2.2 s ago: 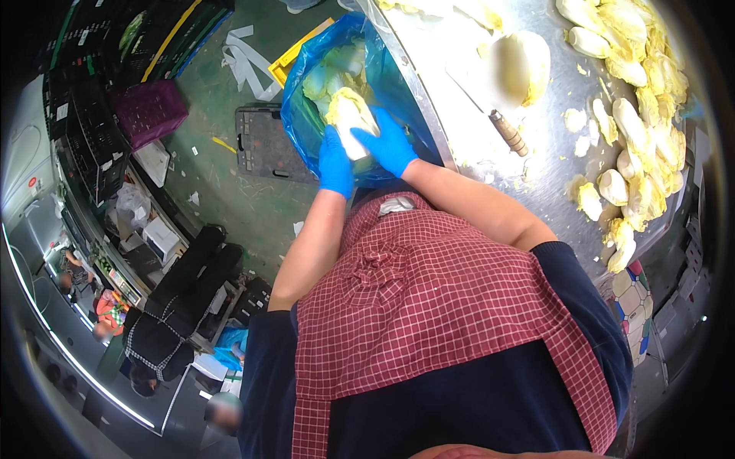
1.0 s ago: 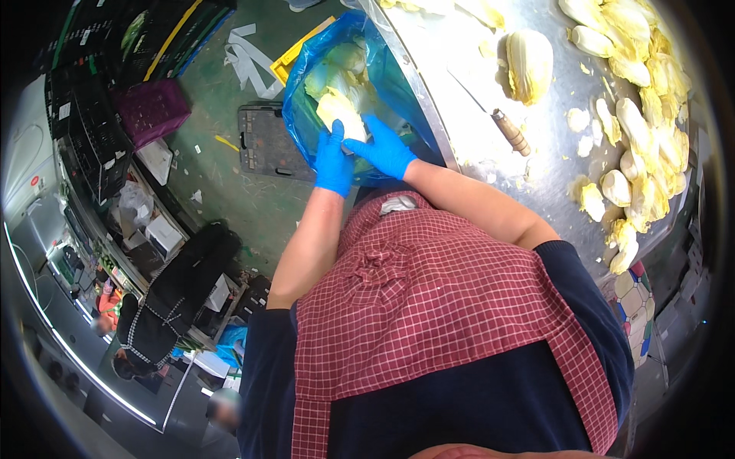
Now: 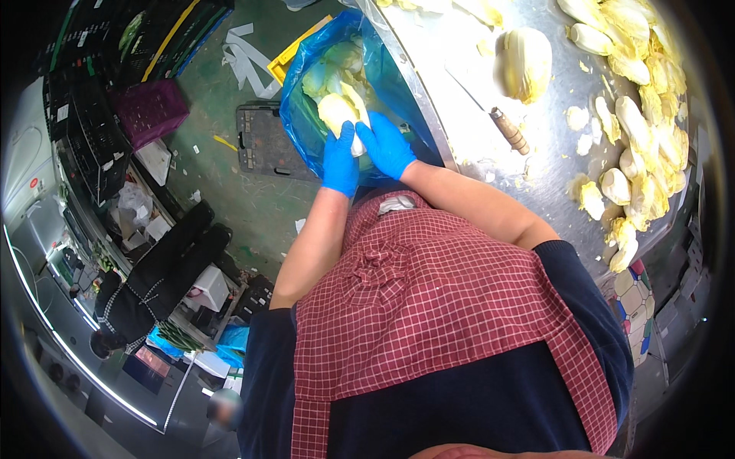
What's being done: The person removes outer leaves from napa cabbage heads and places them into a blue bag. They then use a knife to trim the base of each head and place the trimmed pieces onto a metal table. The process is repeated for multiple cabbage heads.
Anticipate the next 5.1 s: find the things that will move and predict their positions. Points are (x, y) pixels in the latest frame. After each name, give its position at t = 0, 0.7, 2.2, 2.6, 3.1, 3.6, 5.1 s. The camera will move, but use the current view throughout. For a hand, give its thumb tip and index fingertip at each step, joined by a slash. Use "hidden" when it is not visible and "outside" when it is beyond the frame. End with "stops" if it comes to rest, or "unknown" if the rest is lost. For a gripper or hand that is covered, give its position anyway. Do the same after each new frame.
left hand: (340, 123)/(347, 116) (332, 120)/(342, 112) (326, 121)/(328, 117) (313, 116)/(333, 105) (321, 121)/(337, 110) (321, 119)/(334, 113) (324, 126)/(330, 117)
right hand: (356, 128)/(359, 118) (347, 139)/(358, 117) (348, 135)/(358, 107) (362, 132)/(362, 117) (355, 135)/(357, 119) (346, 147)/(352, 125) (352, 139)/(351, 124)

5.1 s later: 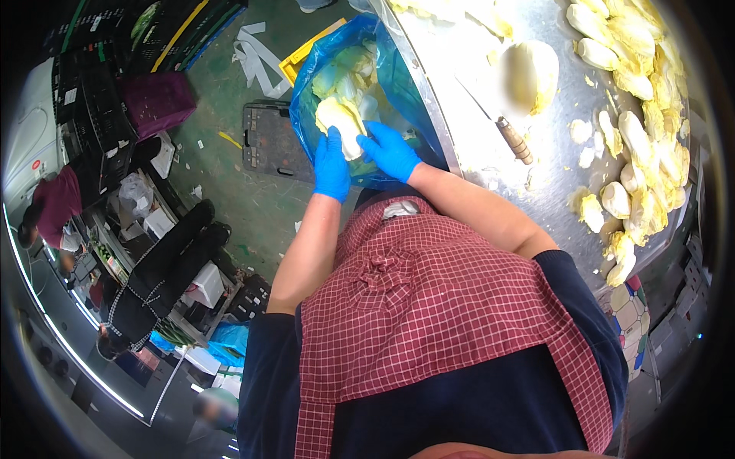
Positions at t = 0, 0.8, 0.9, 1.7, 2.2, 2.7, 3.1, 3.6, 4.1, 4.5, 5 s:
small napa cabbage head: (341, 127) (358, 120) (365, 120) (435, 27) (571, 10) stops
plump napa cabbage head: (532, 77) (532, 77) (532, 77) (532, 77) (532, 77) (530, 77) (550, 86) (408, 110) (356, 139) (355, 150) (349, 160)
wooden-handled knife: (500, 122) (500, 122) (500, 122) (500, 120) (490, 127) (490, 123) (490, 125) (490, 111) (416, 125) (391, 151) (383, 155)
left hand: (332, 127)/(339, 119) (337, 128)/(339, 111) (334, 120)/(343, 104) (438, 39)/(435, 20) (560, 17)/(545, 5) (525, 69)/(495, 54) (546, 82)/(524, 54) (396, 79)/(411, 72) (382, 143)/(350, 101) (383, 161)/(353, 115) (372, 173)/(350, 129)
right hand: (359, 142)/(359, 127) (368, 133)/(356, 131) (381, 127)/(364, 126) (501, 140)/(512, 121) (499, 138)/(506, 125) (501, 136)/(510, 124) (492, 138)/(505, 125) (493, 128)/(498, 119) (427, 146)/(422, 132) (406, 169)/(410, 150) (394, 169)/(399, 157)

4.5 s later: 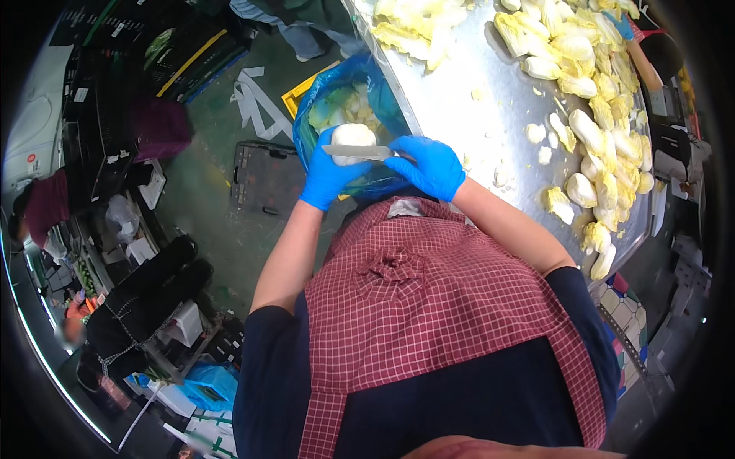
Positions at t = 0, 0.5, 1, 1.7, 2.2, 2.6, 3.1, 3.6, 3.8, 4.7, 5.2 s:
plump napa cabbage head: (353, 143) (347, 153) (336, 163) (338, 153) (357, 151) (358, 150) (362, 137) (349, 137) (350, 139) (357, 137) (349, 144)
wooden-handled knife: (379, 153) (372, 160) (359, 167) (381, 169) (475, 116) stops
left hand: (372, 162)/(349, 128) (363, 173)/(345, 140) (350, 182)/(334, 153) (349, 174)/(334, 144) (357, 147)/(355, 135) (346, 135)/(353, 133) (338, 125)/(334, 127) (336, 137)/(347, 135) (336, 140)/(347, 136) (355, 140)/(352, 137) (331, 145)/(347, 139)
right hand: (392, 161)/(394, 150) (382, 168)/(385, 162) (371, 172)/(372, 168) (378, 163)/(379, 169) (420, 139)/(424, 121) (358, 152)/(367, 131) (369, 148)/(380, 123) (352, 158)/(362, 135) (353, 158)/(361, 138) (368, 145)/(371, 139) (357, 150)/(361, 148)

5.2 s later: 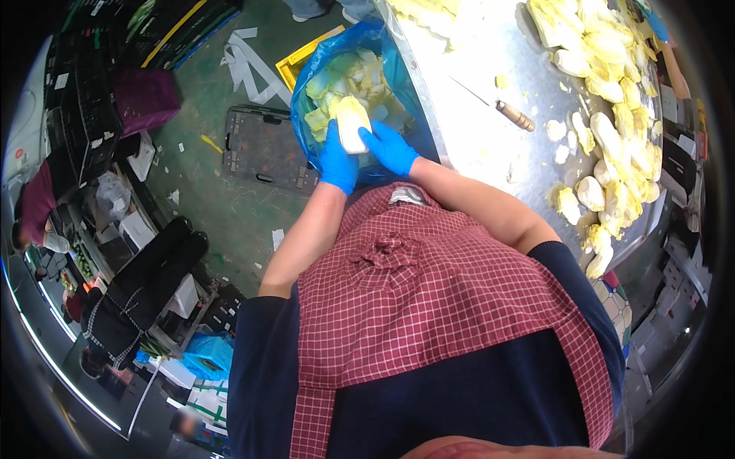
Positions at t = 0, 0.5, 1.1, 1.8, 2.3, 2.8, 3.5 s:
plump napa cabbage head: (353, 124) (354, 123) (363, 118) (368, 115) (359, 120) (360, 124) (352, 136)
left hand: (331, 122)/(348, 114) (365, 128)/(357, 118) (353, 123)/(360, 124) (341, 120)/(332, 119) (360, 123)/(359, 120) (345, 120)/(358, 117) (333, 125)/(349, 124)
right hand: (361, 130)/(364, 125) (374, 120)/(376, 119) (362, 136)/(362, 122) (374, 121)/(369, 118) (369, 130)/(373, 113) (367, 131)/(370, 121) (369, 139)/(365, 128)

